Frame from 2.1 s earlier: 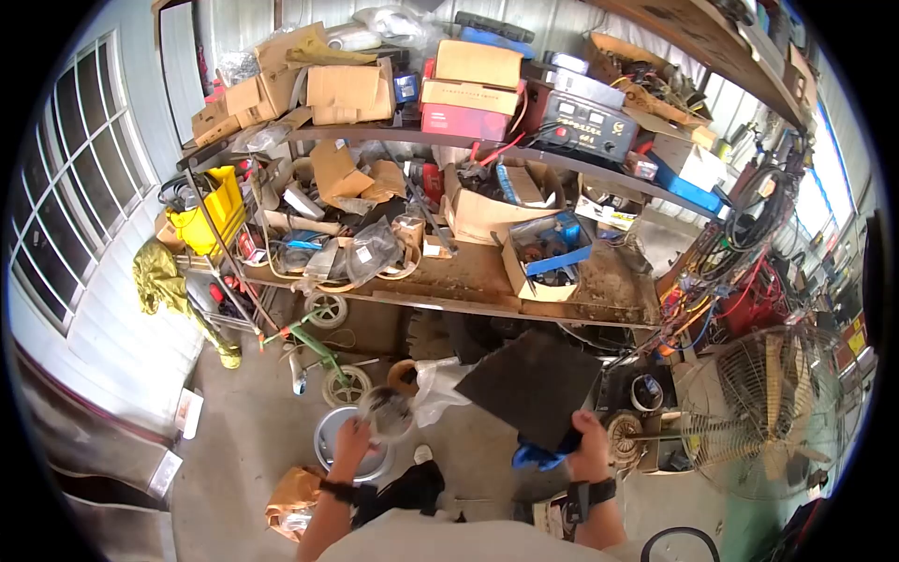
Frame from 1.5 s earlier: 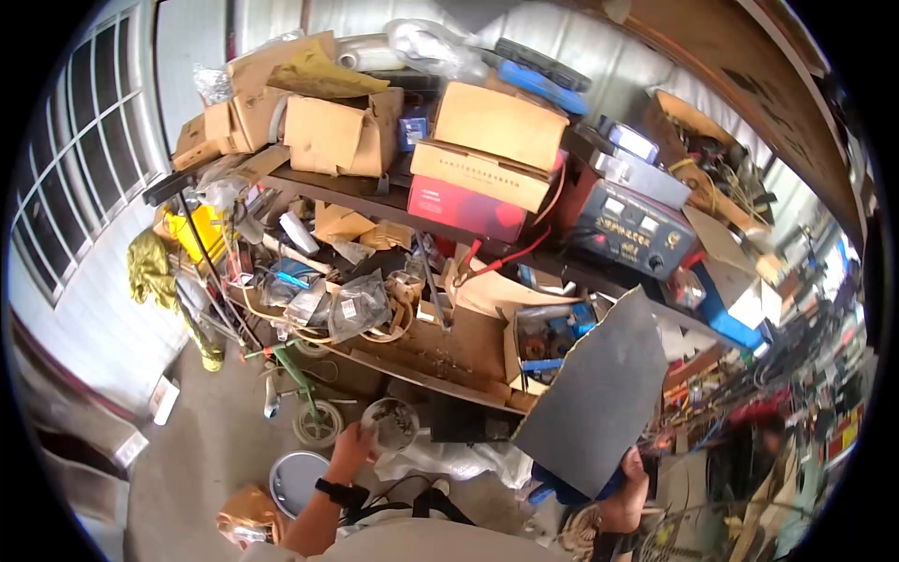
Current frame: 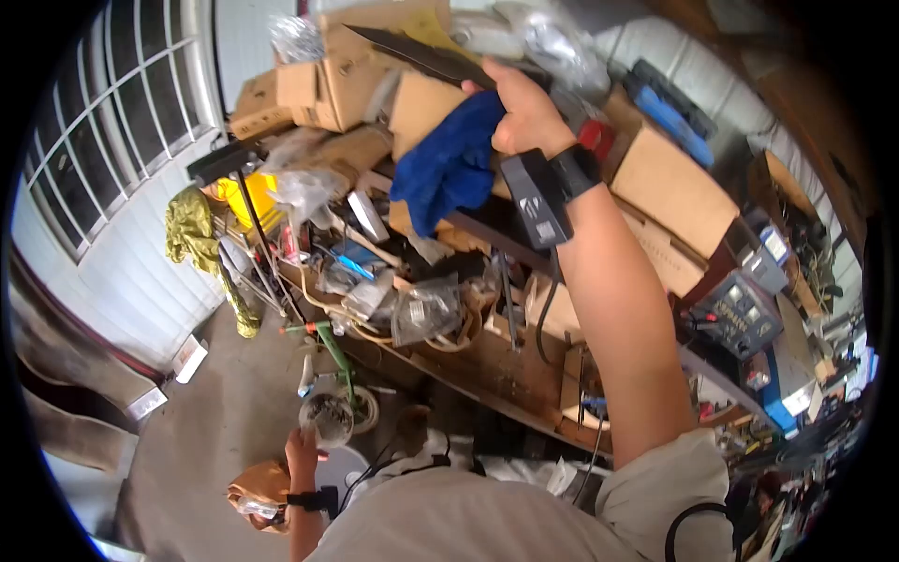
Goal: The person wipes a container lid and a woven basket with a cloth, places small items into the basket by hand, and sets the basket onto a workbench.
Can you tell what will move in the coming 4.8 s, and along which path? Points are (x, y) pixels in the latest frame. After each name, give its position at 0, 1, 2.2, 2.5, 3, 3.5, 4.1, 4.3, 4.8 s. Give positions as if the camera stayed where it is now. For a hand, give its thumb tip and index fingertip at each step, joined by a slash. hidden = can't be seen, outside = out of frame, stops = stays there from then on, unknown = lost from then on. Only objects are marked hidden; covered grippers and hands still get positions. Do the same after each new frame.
blue cloth: (447, 162) (601, 518) (598, 410) (595, 406) (599, 409) (622, 483) (659, 517) (717, 512) (780, 496)
round clear plastic container: (326, 420) (525, 401) (492, 454) (497, 460) (505, 466) (538, 446) (675, 474) (727, 474) (823, 447)
blue-edged cardboard box of parts: (587, 393) (587, 393) (611, 377) stops
left hand: (309, 427)/(308, 428) (509, 398)/(503, 395) (475, 457)/(475, 458) (483, 463)/(481, 464) (494, 465)/(489, 468) (527, 444)/(523, 443) (661, 459)/(657, 460) (721, 457)/(714, 459) (821, 434)/(817, 431)
right hand: (482, 60)/(473, 68) (618, 508)/(623, 506) (611, 406)/(614, 400) (609, 405)/(613, 394) (621, 384)/(611, 393) (631, 454)/(628, 453) (662, 503)/(702, 477) (707, 504)/(742, 483) (813, 455)/(819, 462)

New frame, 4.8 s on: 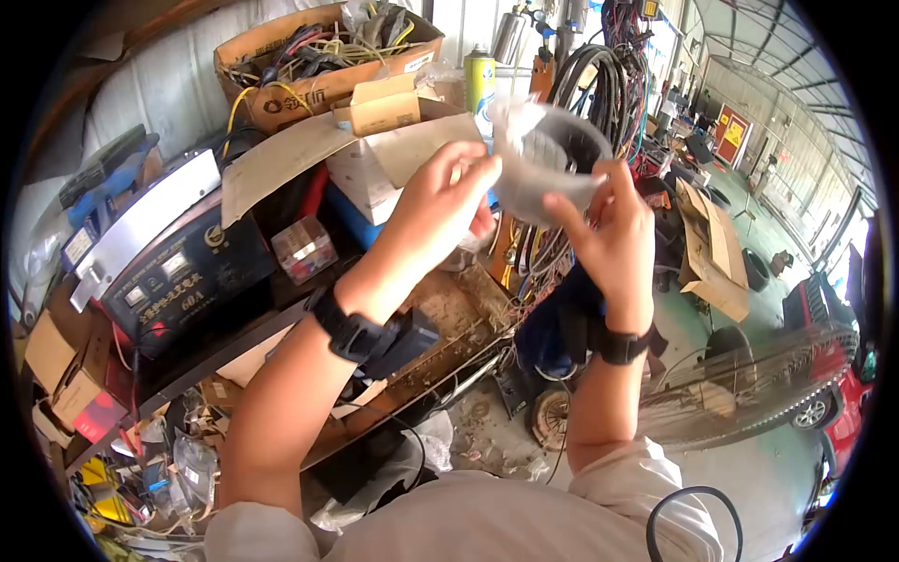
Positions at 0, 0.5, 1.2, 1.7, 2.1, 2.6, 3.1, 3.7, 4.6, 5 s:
blue cloth: (558, 326) (483, 230) (368, 428) (257, 544) outside outside outside outside outside outside
left hand: (493, 167)/(495, 170) (413, 349)/(401, 333) (335, 455)/(305, 431) (262, 557)/(257, 554) outside outside outside outside outside outside
right hand: (546, 200)/(591, 182) (475, 141)/(485, 119) (346, 383)/(338, 364) (170, 533)/(155, 540) unknown

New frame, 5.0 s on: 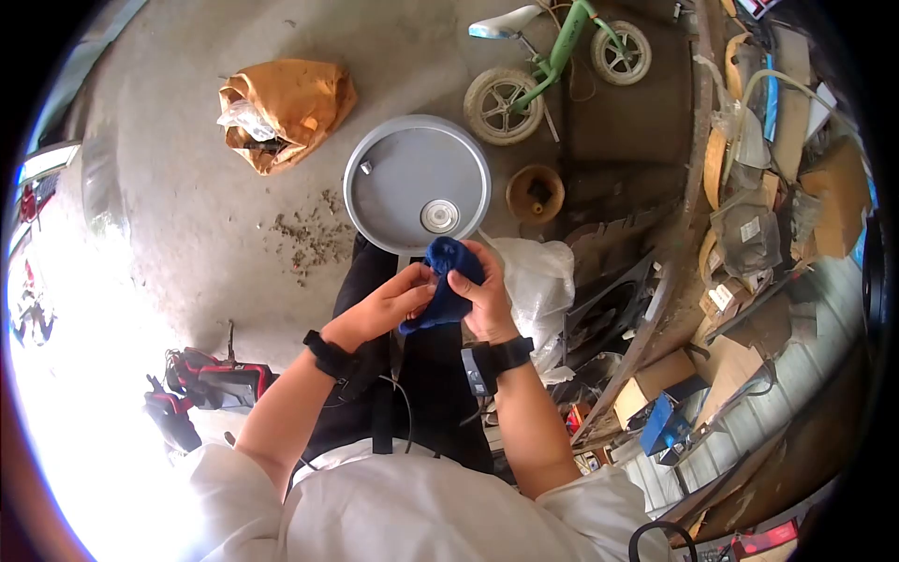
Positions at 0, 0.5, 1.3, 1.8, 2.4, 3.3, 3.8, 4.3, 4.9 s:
blue cloth: (445, 282) (459, 288) (573, 402) (571, 450) (98, 480) (398, 367) (405, 326) (414, 317) (397, 302)
small metal fitting: (428, 280) (428, 283) (529, 370) (470, 446) (364, 279) (335, 224) (371, 180) (371, 186) (391, 189)
small metal fitting: (365, 167) (365, 167) (365, 167) (365, 167) (365, 167) (365, 167) (369, 167) (373, 166) (371, 275)
left hand: (430, 287)/(437, 281) (426, 273)/(432, 295) (517, 413)/(520, 400) (502, 495)/(493, 456) (104, 408)/(103, 344) (332, 224)/(332, 220) (362, 185)/(373, 181) (370, 171)/(378, 161) (380, 279)/(381, 272)
right hand: (446, 269)/(455, 243) (447, 289)/(458, 262) (644, 357)/(588, 331) (668, 414)/(605, 372) (71, 460)/(69, 442) (406, 355)/(416, 346) (418, 317)/(421, 315) (429, 309)/(429, 306) (393, 293)/(404, 282)

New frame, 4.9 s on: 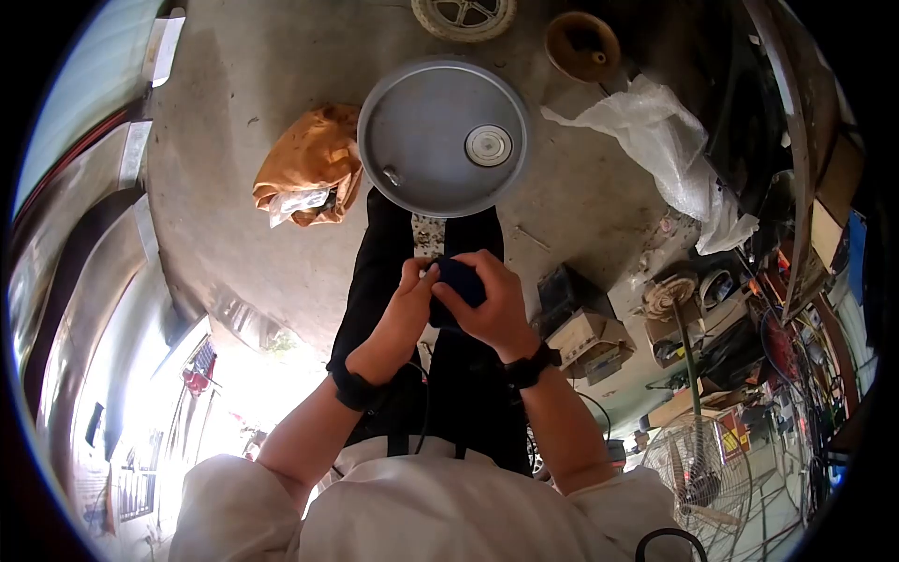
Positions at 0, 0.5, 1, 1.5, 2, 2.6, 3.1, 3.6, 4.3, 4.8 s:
blue cloth: (455, 285) (434, 284) (509, 191) (460, 97) (433, 151) (394, 97) (407, 90) (507, 158) (423, 151) (526, 178)
small metal fitting: (392, 176) (392, 176) (388, 180) (385, 184) (332, 209) (335, 209) (327, 192) hidden hidden hidden
small metal fitting: (426, 270) (412, 251) (389, 215) (373, 190) (320, 220) (326, 225) (320, 212) (344, 201) (334, 214) (337, 190)
left hand: (434, 268)/(440, 257) (413, 259)/(425, 240) (406, 177)/(393, 168) (397, 194)/(384, 186) (348, 218)/(334, 218) (353, 220)/(338, 224) (343, 203)/(332, 205) (364, 188)/(355, 196) (353, 200)/(346, 209) (360, 175)/(347, 183)
right hand: (443, 281)/(453, 259) (419, 277)/(431, 258) (507, 171)/(532, 164) (438, 99)/(446, 76) (403, 185)/(386, 177) (350, 116)/(347, 107) (398, 71)/(401, 59) (526, 144)/(547, 140) (386, 166)/(373, 137) (502, 204)/(501, 196)

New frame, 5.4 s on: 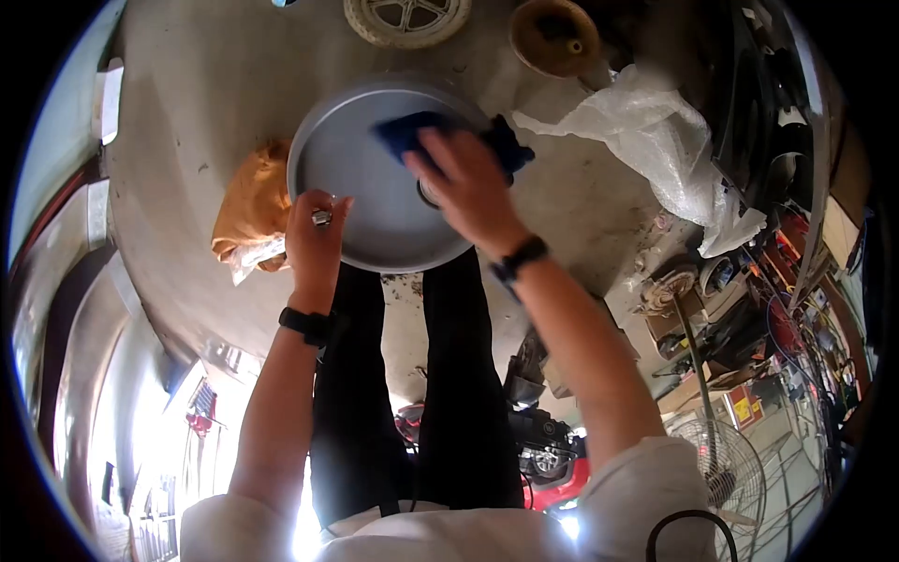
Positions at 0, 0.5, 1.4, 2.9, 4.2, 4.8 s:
blue cloth: (449, 139) (476, 179) (496, 121) (483, 121) (435, 259) (492, 174)
small metal fitting: (322, 216) (340, 183) stops
left hand: (349, 200)/(328, 203) (389, 227)/(294, 108) unknown
right hand: (441, 178)/(424, 148) (476, 206)/(481, 180) (415, 102)/(424, 71) (458, 121)/(494, 106) (476, 241)/(473, 234) (495, 184)/(481, 162)

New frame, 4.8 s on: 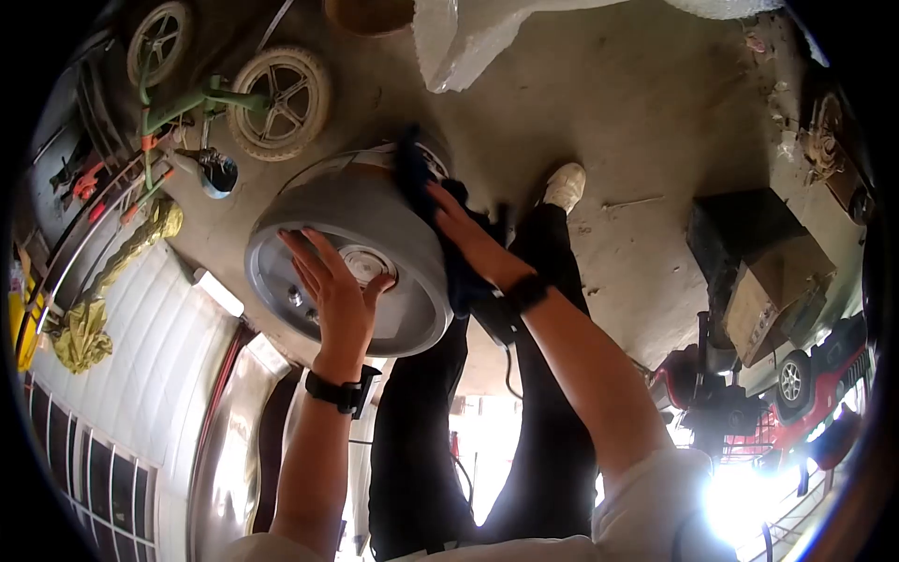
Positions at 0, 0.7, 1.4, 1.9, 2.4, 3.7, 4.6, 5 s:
blue cloth: (428, 197) (456, 212) (323, 223) (317, 228) (299, 383) (382, 443) stops
round woven basket: (371, 13) (371, 13) outside outside (208, 222) (344, 384) (361, 386) (355, 382)
black square block: outside outside outside outside (170, 261) (294, 366) (317, 334) hidden
black oblong piece: (275, 8) (275, 8) (275, 8) (292, 7) (78, 447) (257, 440) (239, 474) (195, 487)
small yellow tape roll: outside outside outside (332, 0) (83, 431) (271, 435) (229, 468) (210, 484)
left hand: (388, 275)/(303, 228) (391, 276)/(307, 228) (323, 267)/(294, 237) (327, 266)/(293, 239) (288, 384)/(287, 367) (353, 424)/(355, 408) (363, 420)/(365, 403) (358, 417)/(361, 404)
right hand: (429, 212)/(413, 192) (455, 196)/(449, 184) (401, 5)/(420, 6) (423, 13)/(426, 10) (275, 281)/(285, 229) (322, 356)/(285, 339) (339, 374)/(319, 361) (286, 366)/(267, 350)

